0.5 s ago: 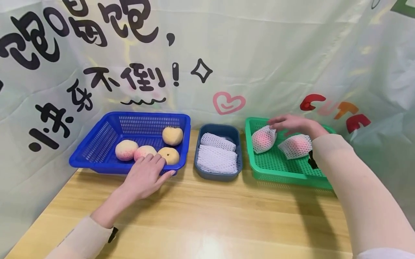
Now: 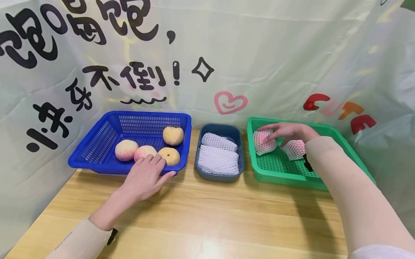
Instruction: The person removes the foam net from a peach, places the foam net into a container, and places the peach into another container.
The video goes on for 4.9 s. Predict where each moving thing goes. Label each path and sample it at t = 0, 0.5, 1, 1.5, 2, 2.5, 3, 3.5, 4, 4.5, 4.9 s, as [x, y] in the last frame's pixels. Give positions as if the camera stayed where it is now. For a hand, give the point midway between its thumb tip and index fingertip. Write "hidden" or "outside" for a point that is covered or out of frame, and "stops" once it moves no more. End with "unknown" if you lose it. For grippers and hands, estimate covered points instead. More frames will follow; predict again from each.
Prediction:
pink peach: [265, 142] [265, 143] [265, 141] [269, 134] [269, 132] [257, 158] [231, 193] [227, 203] [223, 202] [218, 199] [218, 199]
white foam net: [265, 142] [265, 143] [265, 142] [268, 135] [266, 134] [254, 159] [228, 195] [225, 204] [222, 203] [219, 199] [219, 199]
right hand: [266, 136] [264, 141] [265, 137] [269, 130] [272, 128] [260, 155] [235, 191] [231, 203] [228, 199] [233, 195] [246, 184]

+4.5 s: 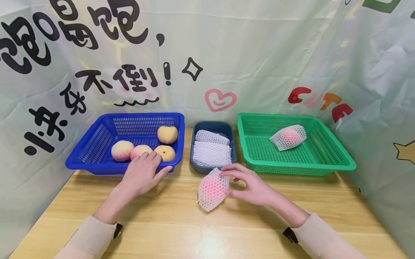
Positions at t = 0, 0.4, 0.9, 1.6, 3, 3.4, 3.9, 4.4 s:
left hand: [166, 168] [166, 168] [166, 168] [166, 168] [196, 164] [213, 180] [223, 190] [225, 194]
right hand: [226, 185] [237, 173] [264, 160] [277, 164] unknown

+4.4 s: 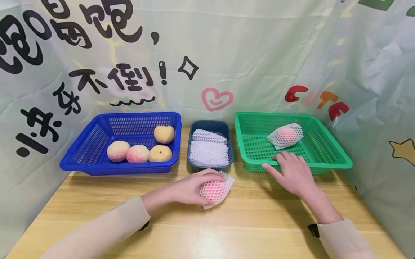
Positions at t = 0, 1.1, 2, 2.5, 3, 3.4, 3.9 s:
pink peach: [213, 190] [206, 161] [204, 151] [207, 154] [211, 153] [217, 146] [229, 138]
white foam net: [216, 190] [209, 158] [207, 148] [211, 149] [214, 150] [220, 143] [231, 137]
left hand: [222, 193] [215, 163] [214, 153] [219, 157] [222, 156] [218, 146] [211, 148]
right hand: [274, 165] [273, 162] [238, 141] [216, 147] [218, 149] [227, 142] [239, 135]

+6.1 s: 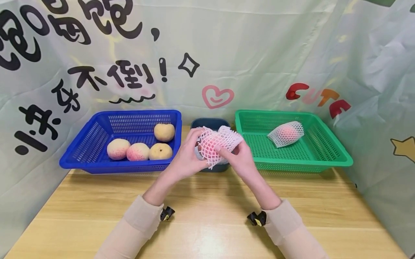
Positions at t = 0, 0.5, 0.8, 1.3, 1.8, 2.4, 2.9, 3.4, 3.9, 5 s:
pink peach: [211, 145] [208, 144] [206, 144] [203, 142] [192, 135] [156, 126] [146, 128] [142, 131] [144, 134] [145, 136]
white foam net: [218, 145] [220, 142] [220, 141] [222, 140] [226, 137] [219, 138] [210, 143] [208, 150] [207, 152] [204, 153]
left hand: [214, 147] [211, 146] [210, 144] [208, 142] [197, 134] [161, 123] [149, 124] [145, 127] [147, 133] [148, 134]
right hand: [224, 140] [227, 138] [229, 138] [231, 137] [235, 136] [230, 139] [223, 141] [221, 145] [220, 152] [215, 157]

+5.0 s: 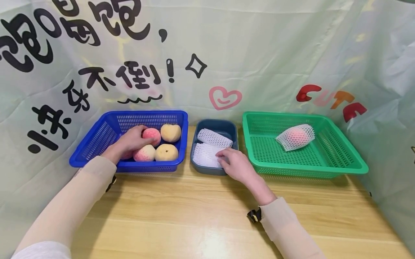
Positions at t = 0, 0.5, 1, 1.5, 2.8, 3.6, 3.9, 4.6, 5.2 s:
peach wrapped in white foam net: [296, 137] [296, 137] [296, 137] [296, 137] [292, 137] [291, 137] [291, 138] [291, 137] [283, 130]
left hand: [155, 134] [153, 132] [151, 128] [152, 128] [162, 167] stops
right hand: [221, 159] [221, 154] [223, 148] [239, 143] [302, 132] [297, 134] [298, 134] [297, 130] [290, 124]

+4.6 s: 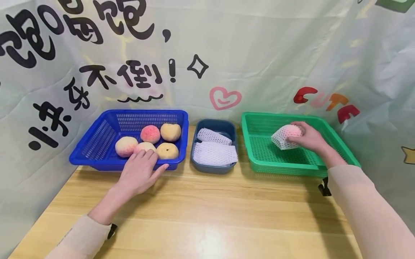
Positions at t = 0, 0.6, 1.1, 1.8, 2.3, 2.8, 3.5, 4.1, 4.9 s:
peach wrapped in white foam net: [288, 137] [282, 130] [266, 135] [226, 173] [217, 193] stops
right hand: [294, 131] [288, 124] [273, 130] [228, 171] [218, 193] [218, 196] [223, 184] [261, 151] [281, 162]

